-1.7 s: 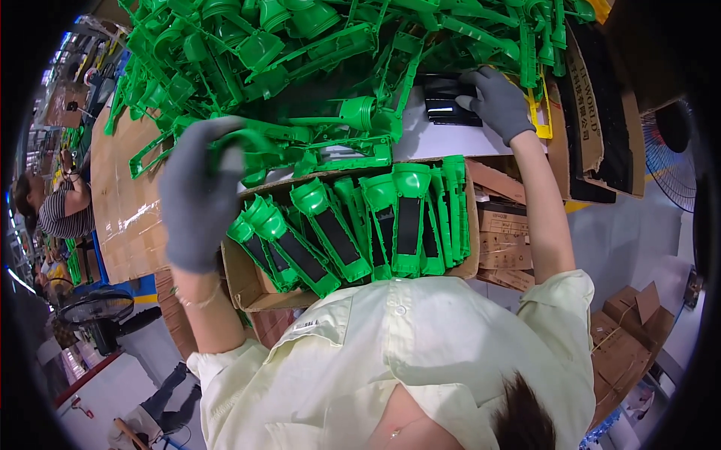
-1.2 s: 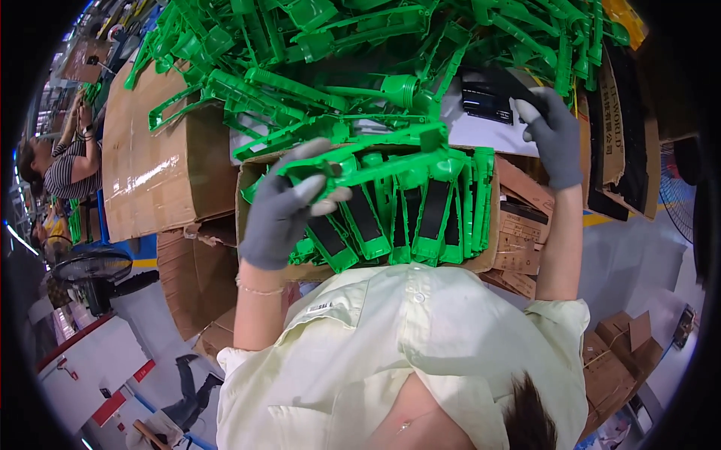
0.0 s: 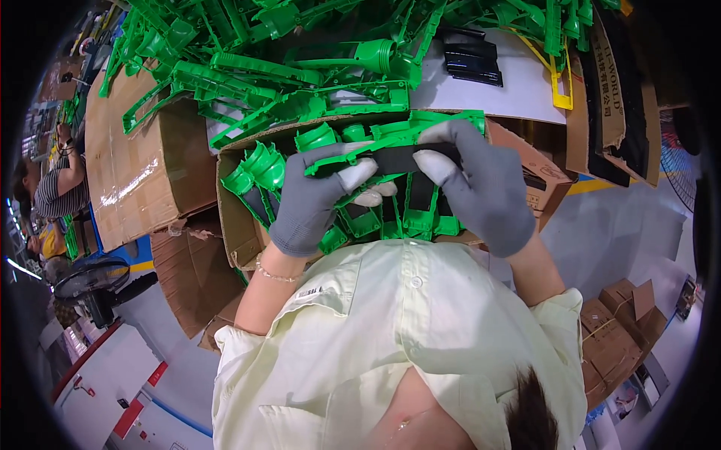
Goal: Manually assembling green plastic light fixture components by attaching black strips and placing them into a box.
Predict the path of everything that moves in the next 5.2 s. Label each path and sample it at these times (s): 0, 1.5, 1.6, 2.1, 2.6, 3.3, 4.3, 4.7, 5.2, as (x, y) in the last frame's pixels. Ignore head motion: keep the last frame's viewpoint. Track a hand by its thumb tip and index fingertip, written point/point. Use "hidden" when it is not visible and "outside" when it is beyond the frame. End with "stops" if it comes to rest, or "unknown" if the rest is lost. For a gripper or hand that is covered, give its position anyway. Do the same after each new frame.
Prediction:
green plastic housing: (389, 153) (397, 207) (398, 207) (398, 229) (316, 208) (258, 206) stops
black strip: (411, 159) (412, 204) (411, 206) (404, 231) (323, 211) (260, 209) stops
green plastic housing: (349, 57) (349, 57) (349, 57) (349, 57) (349, 57) (355, 46) (397, 142) (399, 153) (419, 139)
black strip: hidden hidden hidden hidden (465, 57) (477, 51) (436, 160) (431, 172) (436, 168)
left hand: (369, 164)/(373, 145) (376, 220)/(394, 192) (379, 219)/(397, 191) (377, 232)/(387, 213) (289, 196)/(287, 178) (371, 51)/(336, 30) (358, 144)/(365, 123) (392, 162)/(401, 142) (395, 174)/(394, 134)
right hand: (430, 155)/(436, 142) (444, 195)/(444, 187) (440, 197)/(441, 185) (438, 225)/(440, 204) (450, 192)/(453, 148) (494, 72)/(497, 57) (463, 163)/(474, 145) (449, 179)/(464, 156) (461, 168)/(466, 154)

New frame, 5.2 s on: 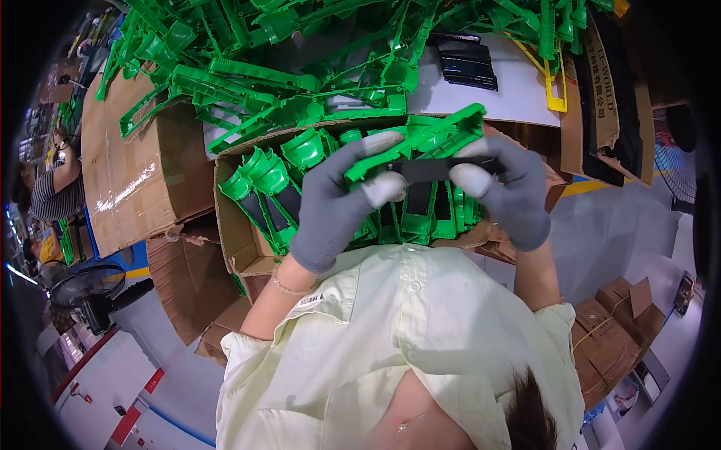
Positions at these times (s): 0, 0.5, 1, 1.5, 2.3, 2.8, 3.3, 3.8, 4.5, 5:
green plastic housing: (417, 142) (389, 150) (385, 137) (407, 150) (371, 227) (299, 223) (311, 200) stops
black strip: (434, 170) (408, 163) (408, 151) (419, 163) (377, 233) (309, 230) (311, 209) stops
green plastic housing: hidden hidden hidden hidden (346, 79) (346, 79) (348, 70) (334, 61) (355, 88) (370, 96)
left hand: (394, 176)/(392, 137) (387, 167)/(391, 141) (376, 149)/(383, 128) (399, 155)/(402, 140) (361, 227)/(362, 213) (295, 206)/(293, 183) (305, 99)/(319, 85) (276, 86)/(272, 73) (315, 116)/(317, 93) (327, 129)/(334, 102)
right hand: (458, 170)/(463, 157) (460, 141)/(458, 137) (454, 119)/(458, 125) (453, 136)/(459, 138) (418, 220)/(428, 216) (441, 193)/(437, 155) (503, 95)/(504, 81) (482, 87)/(481, 73) (461, 95)/(454, 69) (465, 76)/(465, 67)

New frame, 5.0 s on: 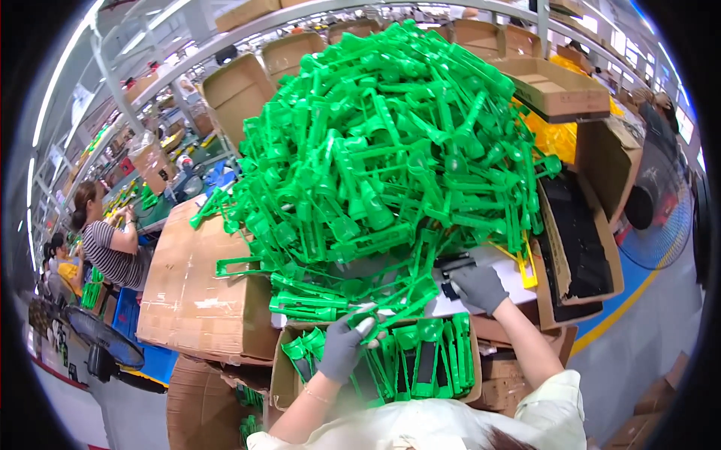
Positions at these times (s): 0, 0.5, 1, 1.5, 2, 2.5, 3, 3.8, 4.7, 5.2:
green plastic housing: (394, 304) (401, 314) (407, 331) (403, 343) (400, 365) (402, 364) (392, 365) stops
black strip: (455, 283) (422, 318) (417, 331) (409, 344) (404, 370) (404, 368) (394, 368) stops
green plastic housing: (426, 253) (426, 253) (426, 253) (426, 253) (426, 253) (426, 253) (422, 268) (408, 312) (413, 365) (419, 366)
black strip: hidden hidden hidden hidden (454, 272) (452, 270) (477, 260) (430, 314) (419, 368) (421, 371)
left hand: (368, 322)/(373, 307) (378, 328)/(383, 314) (386, 338)/(391, 327) (388, 348)/(391, 336) (388, 360)/(386, 352) (391, 348)/(390, 323) (409, 291)/(394, 279) (385, 320)/(391, 305) (400, 363)/(405, 353) (417, 353)/(419, 320)
right hand: (458, 283)/(458, 276) (453, 310)/(445, 297) (438, 324)/(438, 315) (443, 326)/(451, 303) (445, 370)/(448, 355) (452, 273)/(447, 258) (469, 261)/(477, 259) (450, 307)/(450, 299) (443, 367)/(448, 359) (457, 375)/(466, 372)

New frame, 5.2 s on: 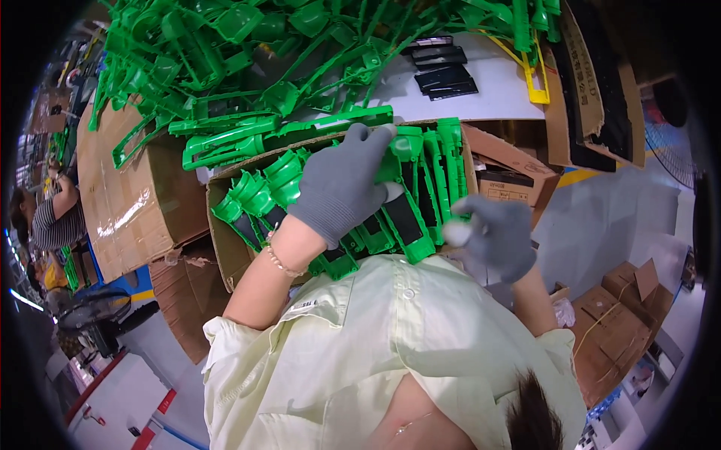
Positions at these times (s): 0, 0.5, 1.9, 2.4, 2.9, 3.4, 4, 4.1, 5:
green plastic housing: (399, 209) (403, 209) (403, 209) (403, 209) (403, 209) (396, 201) (375, 205) stops
black strip: (403, 218) (407, 215) (407, 215) (407, 215) (407, 215) (398, 208) (380, 211) stops
green plastic housing: (332, 124) (336, 123) (375, 136) (383, 158) (365, 197) (225, 244) (233, 221) stops
black strip: (445, 81) (451, 79) (404, 132) (402, 159) (370, 204) (232, 246) (239, 224) stops
green plastic housing: hidden hidden (313, 70) (313, 70) (313, 70) (313, 70) (313, 70) (313, 70) (329, 65)
left hand: (394, 186)/(393, 135) (290, 136)/(302, 117) (334, 150)/(342, 131) (360, 175)/(363, 152) (344, 207)/(345, 188) (213, 227)/(210, 213) (221, 104)/(198, 104) (211, 108)/(191, 104) (293, 90)/(283, 81)
right hand: (453, 221)/(465, 215) (477, 78)/(477, 69) (444, 121)/(439, 101) (424, 154)/(428, 140) (415, 186)/(416, 175) (401, 227)/(422, 211) (379, 201)/(400, 192) (406, 174)/(419, 169) (474, 101)/(472, 83)

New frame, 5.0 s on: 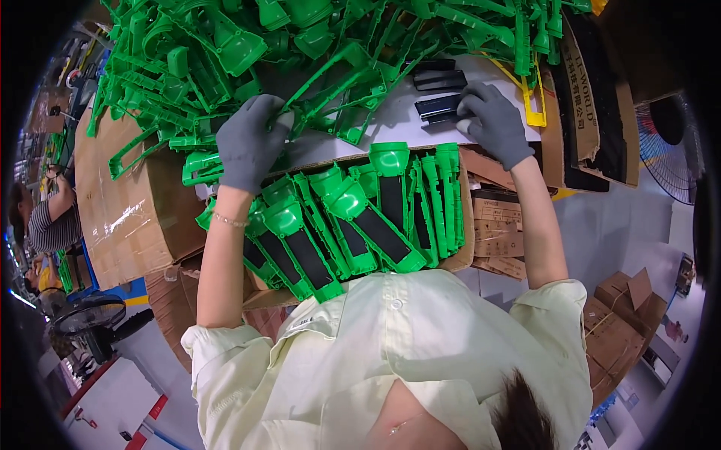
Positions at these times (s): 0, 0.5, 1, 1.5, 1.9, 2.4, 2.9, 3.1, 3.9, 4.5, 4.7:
green plastic housing: (324, 90) (274, 95) (350, 172) (363, 194) (366, 201) (347, 248) (324, 272) (229, 274) (237, 246) stops
black strip: (439, 106) (468, 107) (382, 171) (380, 188) (377, 203) (355, 254) (269, 269) (237, 274) (242, 251) stops
green plastic housing: (137, 151) (137, 151) (137, 151) (137, 151) (137, 151) (137, 151) (137, 151) (137, 151) (121, 150) (149, 178) (147, 197)
left hand: (288, 115)/(278, 104) (255, 148)/(248, 131) (311, 191)/(319, 164) (341, 202)/(346, 178) (341, 215)/(343, 192) (329, 258)/(327, 245) (299, 285)/(294, 267) (213, 276)/(209, 264) (160, 139)/(161, 117) (153, 171)/(138, 149) (139, 181)/(119, 175)
right hand: (466, 122)/(464, 105) (478, 128)/(485, 123) (412, 170)/(403, 152) (403, 181)/(406, 167) (421, 166)/(439, 140) (390, 235)/(394, 229) (369, 257)/(374, 244) (386, 243)/(381, 198) (479, 114)/(483, 105) (461, 117)/(456, 93) (465, 116)/(460, 92)

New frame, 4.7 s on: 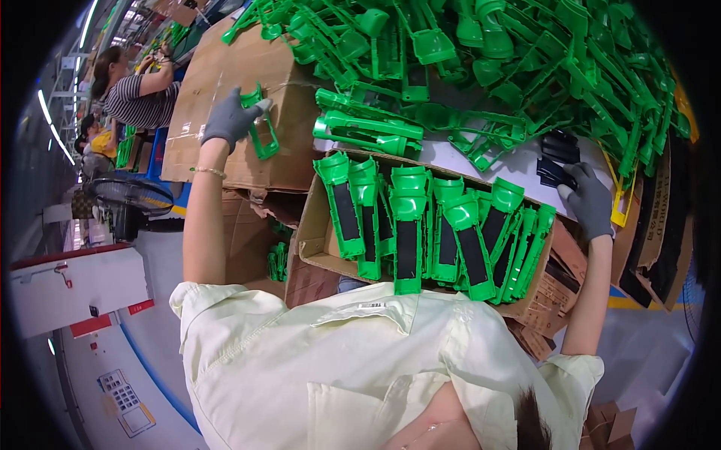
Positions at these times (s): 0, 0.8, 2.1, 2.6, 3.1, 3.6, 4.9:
green plastic housing: (259, 121) (238, 118) (492, 208) (495, 210) (490, 211) (485, 210) (520, 244)
black strip: (555, 172) (566, 177) (510, 214) (514, 217) (511, 221) (505, 218) (518, 253)
left hand: (261, 103)/(241, 87) (214, 129)/(215, 121) (460, 202)/(471, 186) (464, 204)/(473, 190) (473, 213)/(474, 201) (462, 211)/(466, 200) (372, 206)/(339, 163)
right hand: (565, 190)/(569, 168) (576, 188)/(579, 176) (530, 217)/(531, 209) (534, 218)/(536, 211) (525, 225)/(532, 208) (537, 246)/(565, 211) (512, 274)/(531, 242)

